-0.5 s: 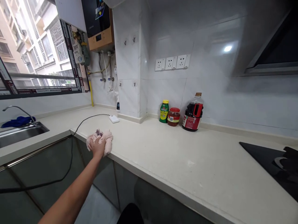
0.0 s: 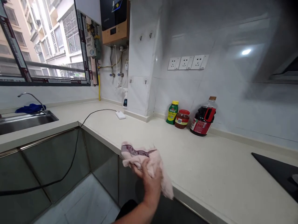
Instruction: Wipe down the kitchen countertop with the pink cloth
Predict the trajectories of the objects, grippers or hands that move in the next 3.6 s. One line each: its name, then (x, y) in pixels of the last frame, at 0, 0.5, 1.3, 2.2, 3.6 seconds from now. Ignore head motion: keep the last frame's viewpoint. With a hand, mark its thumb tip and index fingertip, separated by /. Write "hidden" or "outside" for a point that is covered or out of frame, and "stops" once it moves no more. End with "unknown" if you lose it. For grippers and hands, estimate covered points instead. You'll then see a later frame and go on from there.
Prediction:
pink cloth: (145, 166) (150, 169) (138, 161) outside hidden
left hand: (154, 167)/(147, 160) (138, 173)/(138, 163) (130, 154)/(131, 152) (164, 157)/(165, 154) (161, 154)/(159, 151)

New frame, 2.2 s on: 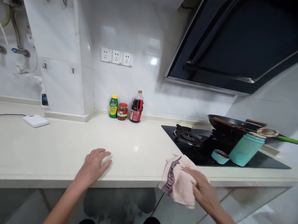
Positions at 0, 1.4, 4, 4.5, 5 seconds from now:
pink cloth: (181, 180) hidden (185, 180) (240, 180) (187, 180)
left hand: (108, 160)/(110, 155) (106, 158)/(104, 154) unknown

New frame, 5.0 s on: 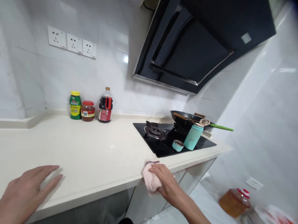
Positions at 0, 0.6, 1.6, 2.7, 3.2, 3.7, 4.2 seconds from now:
pink cloth: (152, 176) (160, 155) (129, 143) (156, 145) (131, 159) (139, 162) (147, 165)
right hand: (161, 184)/(151, 170) (159, 160)/(161, 150) (124, 146)/(129, 139) (152, 145)/(157, 142) (130, 167)/(129, 154) unknown

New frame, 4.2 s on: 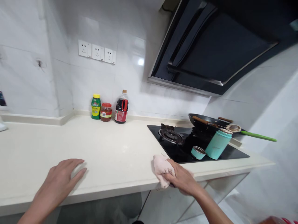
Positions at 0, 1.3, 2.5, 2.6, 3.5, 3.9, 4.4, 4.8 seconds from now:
pink cloth: (163, 169) (126, 128) (147, 143) (131, 144) (149, 141) (167, 168) (149, 158) (92, 182)
right hand: (165, 175)/(164, 165) (122, 128)/(127, 125) (139, 141)/(144, 138) (127, 145)/(132, 140) (143, 141)/(147, 135) (162, 172)/(162, 160) (143, 158)/(145, 150) (67, 211)/(74, 180)

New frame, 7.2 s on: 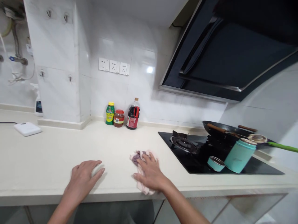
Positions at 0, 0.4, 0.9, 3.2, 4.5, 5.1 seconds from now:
pink cloth: (146, 170) (111, 180) (180, 175) hidden (161, 142) (177, 171)
left hand: (102, 169)/(101, 164) (99, 165)/(99, 163) (101, 169)/(101, 164) (93, 164)/(94, 160) (98, 164)/(96, 163) (99, 165)/(99, 163)
right hand: (133, 177)/(136, 161) (100, 193)/(97, 176) (180, 178)/(174, 172) unknown

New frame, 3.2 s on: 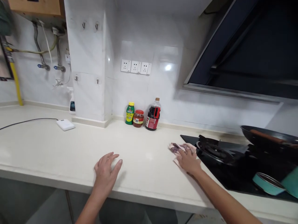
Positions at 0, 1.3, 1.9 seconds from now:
pink cloth: hidden (185, 146) (208, 181)
left hand: (119, 161)/(119, 157) (123, 162)/(121, 160) (125, 163)/(123, 161)

